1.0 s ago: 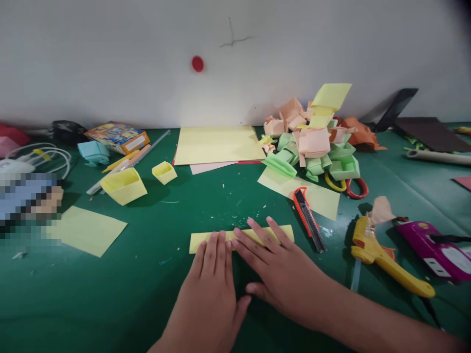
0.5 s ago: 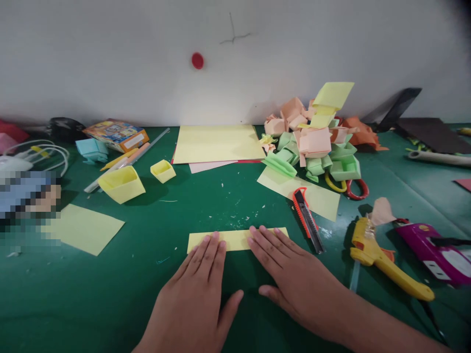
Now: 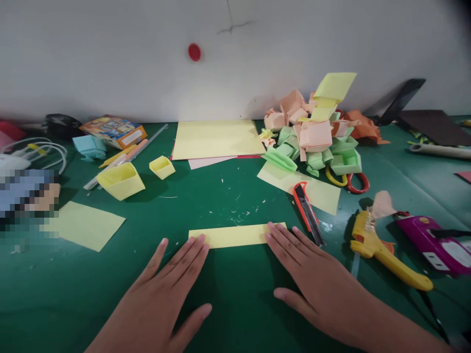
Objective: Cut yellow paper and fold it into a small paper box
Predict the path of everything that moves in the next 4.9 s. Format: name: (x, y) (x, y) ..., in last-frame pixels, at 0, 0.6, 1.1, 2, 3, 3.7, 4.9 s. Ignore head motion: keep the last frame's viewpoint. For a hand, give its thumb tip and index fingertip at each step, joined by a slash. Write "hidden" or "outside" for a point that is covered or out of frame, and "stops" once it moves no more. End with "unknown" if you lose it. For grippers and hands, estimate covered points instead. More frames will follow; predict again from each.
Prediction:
folded yellow paper strip: (238, 235) (237, 241) (234, 239) (223, 230) (225, 220) (227, 218) (229, 216)
left hand: (208, 305)/(213, 250) (199, 298)/(213, 254) (193, 268)/(210, 260) (230, 283)/(232, 286) (221, 253)/(226, 248) (225, 259)/(225, 264) (227, 255)/(230, 250)
right hand: (274, 287)/(265, 238) (285, 289)/(275, 245) (279, 262)/(264, 230) (237, 293)/(230, 267) (242, 252)/(232, 247) (239, 256)/(242, 261) (239, 252)/(240, 252)

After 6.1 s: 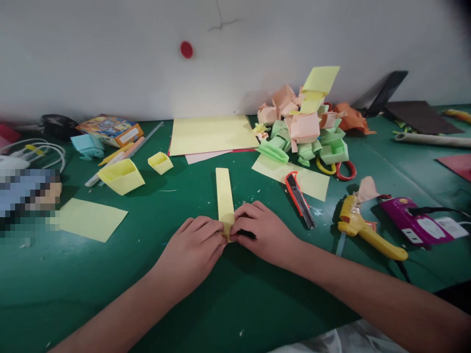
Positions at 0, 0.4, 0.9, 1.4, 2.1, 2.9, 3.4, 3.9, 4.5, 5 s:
folded yellow paper strip: (225, 203) (225, 205) (227, 199) (264, 245) (255, 290) (233, 259) (227, 256) (235, 256) (241, 255) (243, 255)
left hand: (224, 242)/(226, 245) (224, 242)/(226, 240) (228, 236)/(240, 224) (272, 249)/(266, 232) (258, 219)/(263, 199) (228, 204)/(231, 210) (225, 206)/(227, 214) (222, 212)/(232, 212) (227, 215)/(230, 217) (237, 233)/(234, 212)
right hand: (234, 234)/(232, 236) (234, 245)/(232, 234) (239, 228)/(235, 228) (280, 245)/(275, 241) (270, 211)/(280, 236) (242, 208)/(242, 211) (240, 211)/(237, 211) (237, 210)/(236, 211) (238, 209)/(234, 209) (241, 211)/(239, 211)

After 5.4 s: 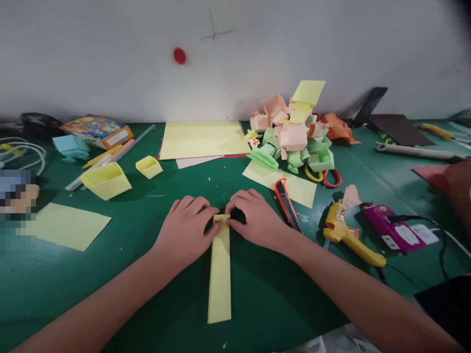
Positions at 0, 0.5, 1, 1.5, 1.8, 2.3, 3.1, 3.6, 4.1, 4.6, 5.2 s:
folded yellow paper strip: (220, 267) (214, 218) (218, 203) (215, 202) (210, 201) (209, 201) (211, 201) (210, 202) (212, 200) (230, 214) (228, 265)
left hand: (217, 220)/(217, 213) (207, 221)/(213, 238) (218, 226)/(214, 231) (216, 226)/(216, 229) (216, 225)/(216, 227) (217, 228)/(218, 225) (214, 232)/(217, 230) (215, 247)/(218, 239) (216, 229)/(216, 230) (220, 221)/(222, 220) (225, 222)/(227, 223)
right hand: (230, 220)/(229, 217) (242, 218)/(241, 232) (230, 227)/(230, 228) (227, 221)/(231, 227) (226, 220)/(228, 222) (225, 220)/(225, 221) (223, 220)/(228, 222) (229, 236)/(223, 227) (229, 234)/(224, 225) (241, 209)/(239, 217) (238, 220)/(237, 226)

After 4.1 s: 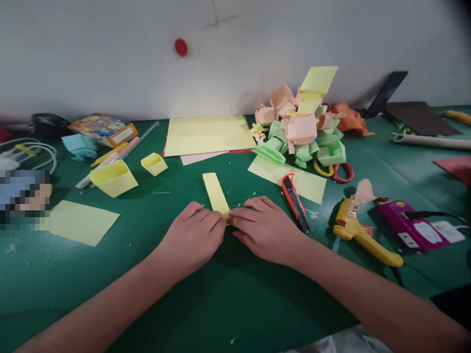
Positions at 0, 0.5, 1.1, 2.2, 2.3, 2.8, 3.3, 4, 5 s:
folded yellow paper strip: (216, 196) (235, 211) (233, 262) (220, 259) (220, 259) (214, 261) (219, 260) (235, 246) (222, 203)
left hand: (221, 226)/(221, 226) (225, 218)/(227, 217) (230, 219)/(232, 220) (218, 223)/(226, 228) (216, 225)/(226, 229) (222, 227)/(225, 223) (223, 226)/(222, 224) (220, 224)/(229, 228) (222, 225)/(227, 225)
right hand: (234, 231)/(229, 222) (245, 206)/(244, 214) (243, 217)/(242, 223) (233, 225)/(238, 229) (232, 226)/(237, 229) (232, 228)/(237, 232) (235, 228)/(231, 222) (238, 224)/(233, 213) (237, 223)/(229, 227)

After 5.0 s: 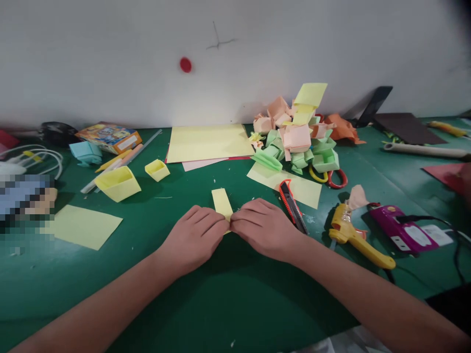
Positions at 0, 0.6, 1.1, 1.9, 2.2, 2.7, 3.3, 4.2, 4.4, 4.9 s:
folded yellow paper strip: (223, 207) (231, 206) (231, 201) (232, 200) (234, 199) (234, 232) (232, 242) (225, 246) stops
left hand: (223, 228)/(228, 229) (224, 223)/(227, 226) (226, 215)/(228, 218) (229, 221)/(227, 220) (230, 217)/(229, 218) (234, 220)/(232, 223) (227, 220)/(228, 223) (219, 229)/(216, 237) (219, 231)/(218, 236) (222, 225)/(224, 230)
right hand: (237, 226)/(230, 230) (239, 224)/(235, 225) (240, 216)/(238, 218) (238, 215)/(236, 218) (238, 222)/(236, 219) (250, 210)/(245, 219) (241, 219)/(239, 222) (235, 227)/(237, 231) stops

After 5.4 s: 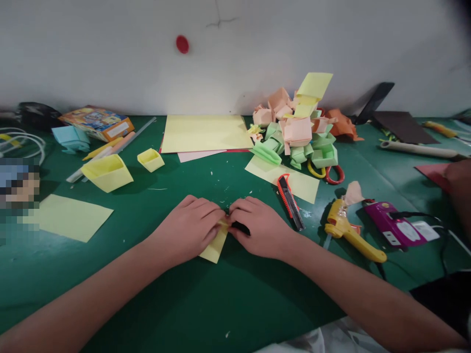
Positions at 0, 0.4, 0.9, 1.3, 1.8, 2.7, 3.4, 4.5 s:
folded yellow paper strip: (216, 242) (217, 239) (213, 252) (220, 247) (228, 221) (237, 213) (237, 211) (223, 205)
left hand: (216, 223)/(223, 220) (215, 223)/(222, 214) (215, 227)/(215, 230) (221, 228)/(223, 232) (217, 222)/(222, 223) (222, 225)/(225, 228) (223, 224)/(228, 224) (212, 220)/(219, 224)
right hand: (233, 227)/(230, 227) (232, 226)/(226, 216) (224, 240)/(226, 226) (225, 237)/(226, 222) (239, 220)/(224, 219) (238, 233)/(222, 232) (236, 226)/(228, 233) (233, 224)/(231, 222)

